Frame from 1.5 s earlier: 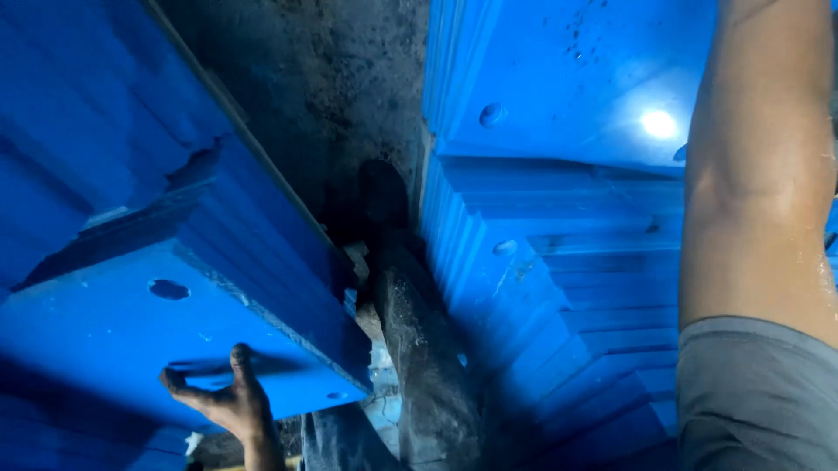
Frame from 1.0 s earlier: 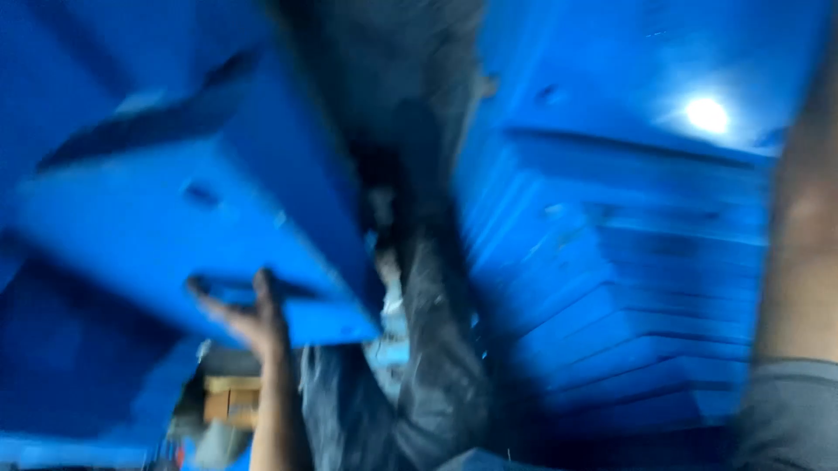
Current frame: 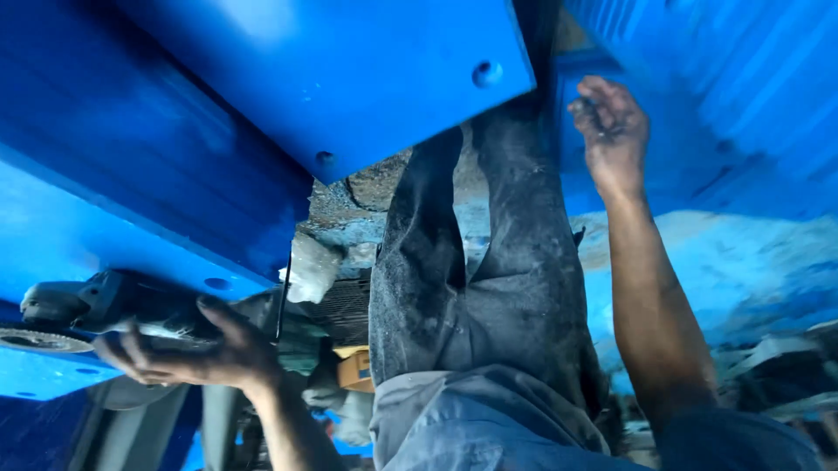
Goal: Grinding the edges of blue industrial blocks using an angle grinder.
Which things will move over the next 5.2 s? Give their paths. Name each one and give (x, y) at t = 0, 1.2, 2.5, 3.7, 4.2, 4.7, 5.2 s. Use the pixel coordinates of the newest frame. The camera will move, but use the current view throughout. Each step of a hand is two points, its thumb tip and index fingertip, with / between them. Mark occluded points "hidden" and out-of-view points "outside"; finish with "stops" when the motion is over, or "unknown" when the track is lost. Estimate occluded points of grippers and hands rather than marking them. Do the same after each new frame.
angle grinder: (124, 311) (488, 265) (427, 253) (374, 240) (412, 156) (399, 186) (373, 248)
left hand: (195, 300)/(144, 325) (445, 295)/(434, 272) (442, 333)/(453, 316) (384, 84)/(341, 34) (410, 99)/(363, 47) (384, 94)/(346, 47) (389, 99)/(348, 51)
right hand: (576, 104)/(587, 81) (503, 277)/(487, 263) (464, 276)/(458, 262) (425, 265)/(418, 248) (471, 211)/(462, 185) (456, 230)/(453, 196) (424, 270)/(418, 250)

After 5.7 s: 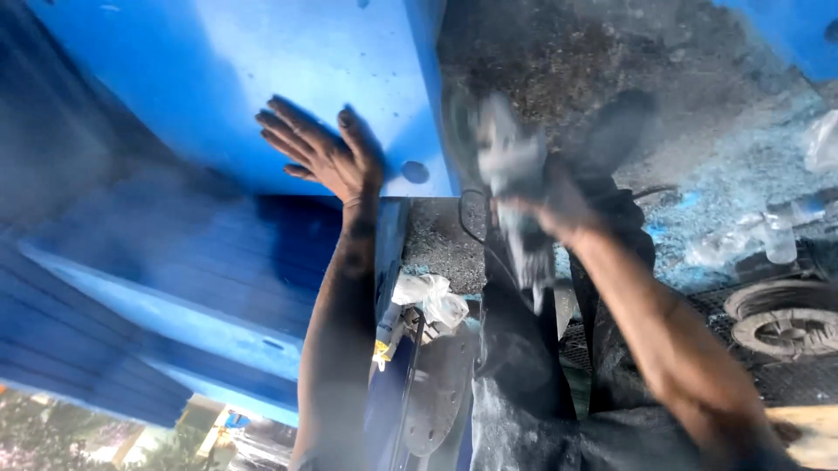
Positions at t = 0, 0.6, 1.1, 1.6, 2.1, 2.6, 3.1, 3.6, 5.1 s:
angle grinder: (515, 183) (511, 43) (534, 9) (531, 262) (664, 261) (708, 264) (720, 210) (662, 188) (545, 47)
blue block with corner holes: (262, 79) (262, 79) (262, 79) (262, 79) (267, 112) (344, 107) (351, 101) (346, 121) (364, 92)
left hand: (345, 106)/(271, 97) (348, 107)/(273, 98) (358, 112)/(285, 103) (352, 112)/(283, 105) (441, 24)/outside (511, 171)/(514, 156) (516, 175)/(521, 160) (518, 206)/(439, 157) (419, 220)/(407, 242)
right hand: (499, 197)/(498, 165) (490, 71)/(486, 35) outside (525, 275)/(521, 253) (650, 287)/(638, 248) (694, 288)/(674, 252) (706, 254)/(699, 209) (642, 244)/(676, 178) (520, 123)/(546, 25)

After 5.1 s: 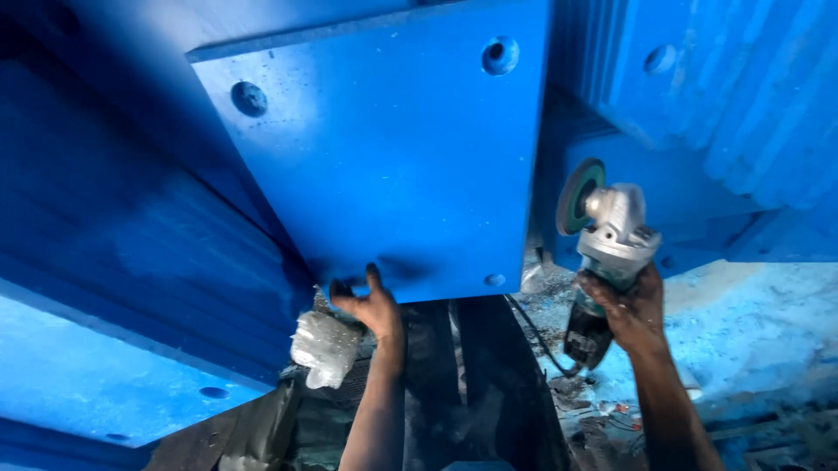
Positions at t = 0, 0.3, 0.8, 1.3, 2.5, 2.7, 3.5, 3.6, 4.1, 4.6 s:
angle grinder: (609, 259) (619, 289) (657, 341) (659, 365) (542, 353) (542, 354) (541, 329) (530, 319) (476, 305) (462, 327)
blue block with corner holes: (386, 150) (405, 151) (450, 201) (463, 197) (382, 157) (412, 153) (396, 215) (394, 202) stops
left hand: (370, 268)/(336, 280) (366, 284)/(374, 286) (368, 283)/(369, 270) (457, 203)/(468, 177) (304, 198)/(235, 151) (356, 206)/(286, 173) (456, 255)/(436, 239) (435, 248)/(424, 230) (365, 166)/(305, 131) (359, 160)/(305, 127)
right hand: (586, 283)/(605, 246) (598, 316)/(611, 279) (637, 358)/(647, 326) (643, 377)/(649, 351) (528, 367)/(535, 345) (528, 364)/(537, 340) (532, 345)/(527, 319) (521, 340)/(515, 314) (474, 317)/(463, 286) (461, 336)/(453, 303)

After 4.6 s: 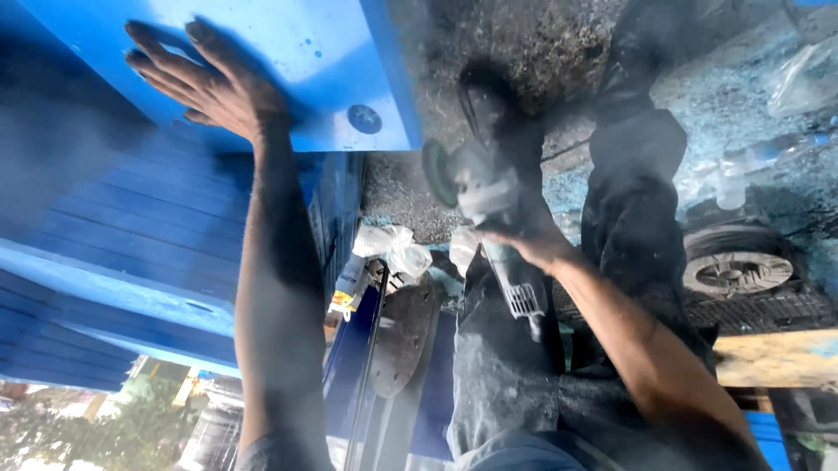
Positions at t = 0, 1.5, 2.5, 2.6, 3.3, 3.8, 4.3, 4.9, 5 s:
angle grinder: (495, 216) outside outside outside outside (494, 204) (588, 239) (546, 309) (540, 313)
left hand: (197, 39)/(133, 36) (209, 42)/(141, 47) (222, 42)/(145, 46) (220, 39)/(143, 43) (232, 44)/(159, 51) (237, 37)/(168, 44) (464, 168)/(440, 152) (564, 397)/(532, 351) (562, 396)/(526, 362)
right hand: (480, 230)/(481, 183) outside outside outside outside (486, 219)/(483, 194) (585, 254)/(571, 233) (568, 309)/(558, 276) (561, 315)/(551, 281)

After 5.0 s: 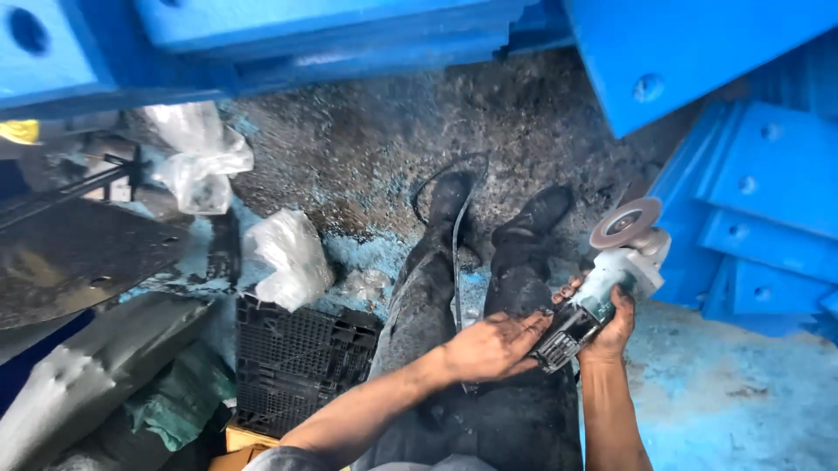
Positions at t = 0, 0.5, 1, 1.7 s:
angle grinder: (606, 281) (747, 290) (768, 185) (719, 50)
left hand: (534, 365)/(545, 317) (650, 396)/(662, 328) (773, 278)/(737, 189) (759, 121)/(702, 61)
right hand: (620, 291)/(589, 272) (749, 295)/(700, 276) (784, 215)/(717, 179) (774, 74)/(755, 89)

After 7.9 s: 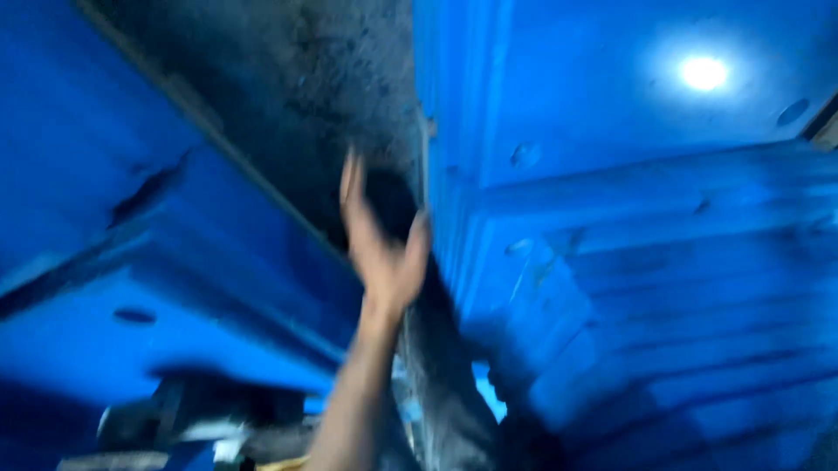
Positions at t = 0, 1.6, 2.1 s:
angle grinder: (196, 421) (196, 421) outside
left hand: (423, 218)/(353, 170) (257, 428)/(191, 455) outside

